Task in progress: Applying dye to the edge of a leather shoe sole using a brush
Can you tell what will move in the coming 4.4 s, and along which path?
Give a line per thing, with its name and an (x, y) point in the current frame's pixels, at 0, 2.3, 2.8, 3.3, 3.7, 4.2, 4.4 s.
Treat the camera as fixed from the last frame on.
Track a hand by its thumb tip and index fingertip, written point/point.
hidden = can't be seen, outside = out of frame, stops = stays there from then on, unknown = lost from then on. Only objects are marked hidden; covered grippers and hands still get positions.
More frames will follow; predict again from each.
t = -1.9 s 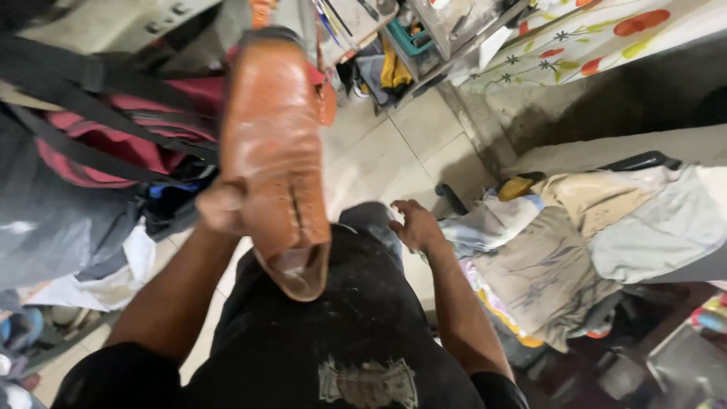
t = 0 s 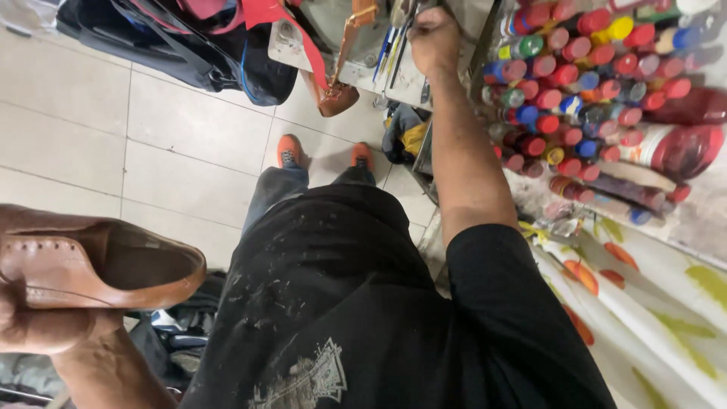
brown leather brogue shoe: (68, 261) (152, 319) (129, 308) outside outside outside outside
blue-handled paintbrush: hidden hidden hidden (362, 112) (159, 136) outside outside
left hand: (45, 271)/(50, 246) (118, 353)/(130, 312) (93, 336)/(101, 329) outside outside outside outside
right hand: (414, 27)/(415, 19) (393, 59)/(394, 49) (398, 58)/(399, 50) (355, 149)/(353, 142) (147, 140)/(158, 139) outside outside

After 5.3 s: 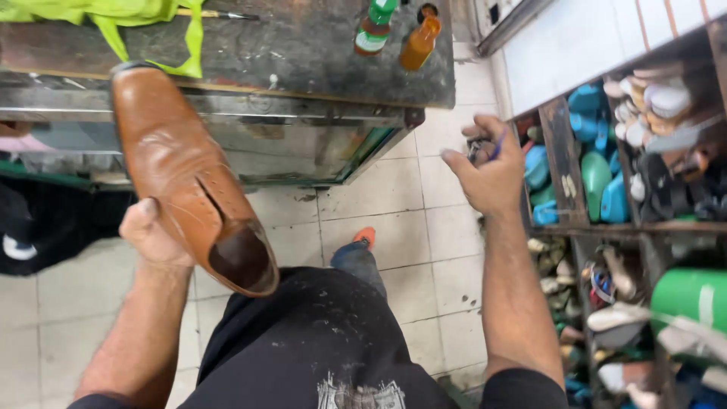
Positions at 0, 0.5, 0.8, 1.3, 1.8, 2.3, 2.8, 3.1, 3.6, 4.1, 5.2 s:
brown leather brogue shoe: (187, 182) (202, 135) (215, 149) (318, 168) (346, 220) (339, 226) (338, 225) (341, 220) (354, 207) (344, 227) (370, 178)
blue-handled paintbrush: (491, 150) (481, 70) (475, 27) outside outside outside outside outside outside outside outside
small orange dye bottle: (419, 44) (420, 42) (441, 24) outside outside outside outside outside outside outside outside
left hand: (150, 203)/(181, 164) (175, 163)/(199, 124) (181, 164)/(177, 123) (321, 199)/(304, 160) (361, 246)/(316, 226) (353, 258)/(306, 239) (356, 255)/(312, 235) (363, 252)/(324, 227) (376, 237)/(329, 210) (364, 255)/(318, 237) (388, 202)/(342, 181)
right hand: (447, 152)/(477, 120) (408, 69)/(426, 18) (431, 44)/(442, 10) (454, 2)/outside outside outside outside outside outside outside outside

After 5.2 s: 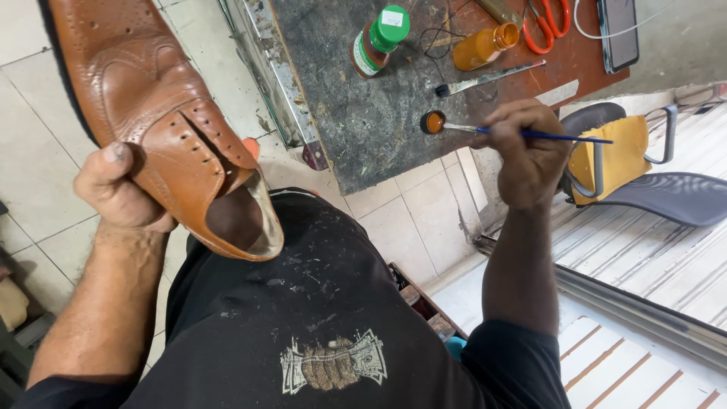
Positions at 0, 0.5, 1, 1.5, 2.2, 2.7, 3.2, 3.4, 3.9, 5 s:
brown leather brogue shoe: (165, 119) (188, 162) (189, 150) (160, 148) (71, 216) (94, 251) (118, 274) (129, 275) (116, 276) (120, 282)
blue-handled paintbrush: (525, 133) (502, 127) (556, 142) (537, 186) (300, 245) (232, 288) (247, 299) (251, 298) (215, 283) (218, 266)
left hand: (124, 151)/(143, 81) (157, 202)/(186, 144) (110, 135)/(180, 127) (89, 131)/(151, 109) (37, 276)/(60, 140) (96, 320)/(50, 171) (116, 342)/(79, 204) (120, 334)/(86, 220) (127, 310)/(59, 254) (136, 316)/(82, 267)
right hand: (505, 120)/(497, 137) (469, 127)/(478, 131) (531, 143)/(540, 144) (515, 174)/(521, 168) (222, 225)/(248, 239) (109, 291)/(146, 281) (127, 310)/(161, 302) (144, 290)/(163, 301) (136, 314)/(153, 302) (141, 302)/(159, 292)

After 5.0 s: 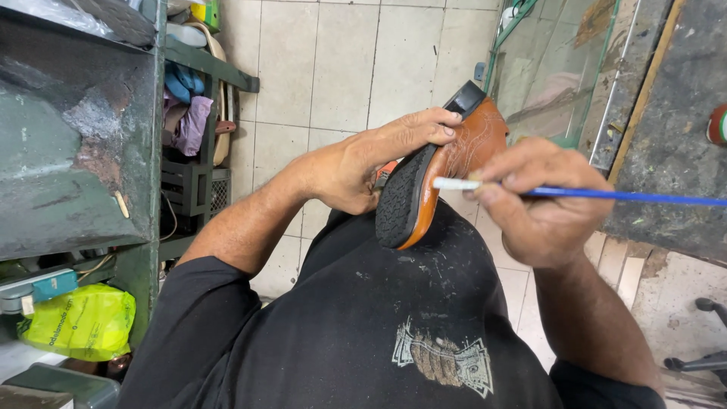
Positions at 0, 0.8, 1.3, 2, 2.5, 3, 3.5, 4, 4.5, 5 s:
brown leather brogue shoe: (443, 165) (443, 161) (439, 154) (443, 143) (443, 145) (445, 144) (441, 149) (431, 151) (430, 160) (433, 163)
blue-handled paintbrush: (585, 193) (559, 292) (599, 169) (552, 260) (618, 179) (561, 250) (588, 198) (558, 180) (558, 188) (570, 178)
left hand: (415, 197)/(449, 136) (415, 189)/(450, 128) (415, 184)/(445, 104) (399, 188)/(440, 88) (404, 189)/(446, 88) (403, 189)/(443, 86) (410, 187)/(440, 100) (377, 171)/(421, 133) (368, 185)/(416, 138) (365, 187)/(419, 142)
right hand: (477, 184)/(508, 185) (457, 249)/(478, 258) (502, 164)/(540, 157) (455, 208)/(483, 229) (504, 152)/(535, 165) (464, 193)/(489, 219) (477, 181)/(510, 192) (462, 179)/(494, 178) (456, 186)/(487, 193) (466, 177)/(490, 183)

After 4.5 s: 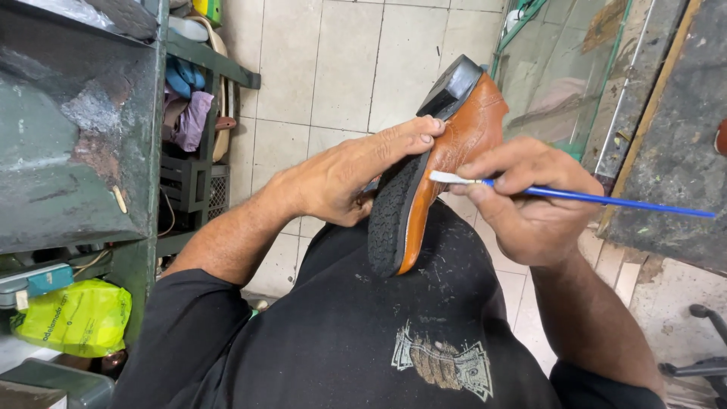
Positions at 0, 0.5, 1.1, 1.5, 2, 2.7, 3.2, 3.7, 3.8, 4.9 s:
brown leather brogue shoe: (437, 162) (440, 165) (441, 162) (439, 157) (438, 155) (430, 157) (435, 136) (464, 134) stops
blue-handled paintbrush: (570, 195) (583, 185) (576, 217) (577, 220) (573, 206) (588, 164) (601, 214) (686, 145) (671, 155) (630, 173)
left hand: (373, 185)/(425, 140) (370, 188)/(429, 144) (383, 181)/(434, 134) (391, 172)/(429, 121) (398, 176)/(429, 119) (399, 190)/(433, 104) (409, 192)/(430, 83) (438, 174)/(459, 91) (439, 171)/(459, 85) (442, 154)/(459, 82)
right hand: (465, 190)/(497, 198) (475, 181)/(501, 188) (475, 210)/(499, 226) (483, 223)/(507, 242) (470, 207)/(493, 214) (485, 164)/(521, 162) (486, 190)/(515, 207) (566, 101)/(597, 118) (547, 112)/(574, 134) (519, 131)/(533, 152)

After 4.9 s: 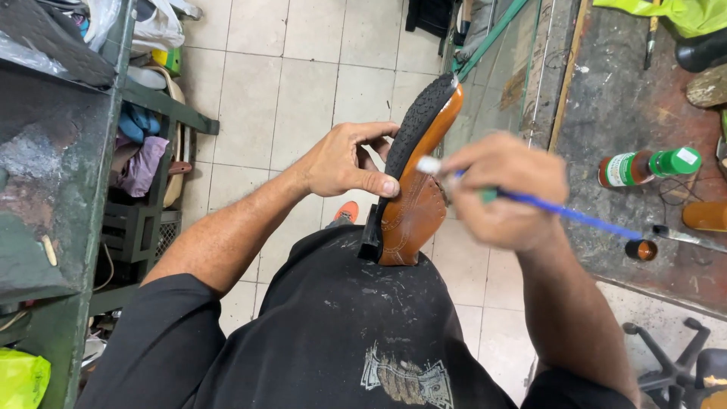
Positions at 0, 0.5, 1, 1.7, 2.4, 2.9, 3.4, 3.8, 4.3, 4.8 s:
brown leather brogue shoe: (411, 176) (406, 183) (397, 187) (347, 192) (347, 156) (348, 139) (378, 154) (385, 182) (375, 202) (372, 206)
blue-handled paintbrush: (532, 201) (546, 168) (544, 158) (450, 222) (426, 202) (430, 177) (473, 202) (485, 218) (485, 213) (475, 245)
left hand: (393, 192)/(403, 134) (379, 193)/(411, 136) (357, 205)/(398, 167) (329, 230)/(372, 148) (318, 206)/(336, 134) (306, 164)/(337, 118) (334, 179)/(366, 138) (338, 201)/(378, 165) (317, 218)/(375, 186) (333, 222)/(373, 188)
right hand: (450, 171)/(462, 187) (471, 153)/(485, 164) (469, 145)/(473, 166) (391, 187)/(392, 201) (355, 184)/(365, 200) (365, 165)/(376, 175) (404, 186)/(414, 198) (418, 202)/(433, 210) (412, 210)/(433, 211) (394, 246)/(415, 250)

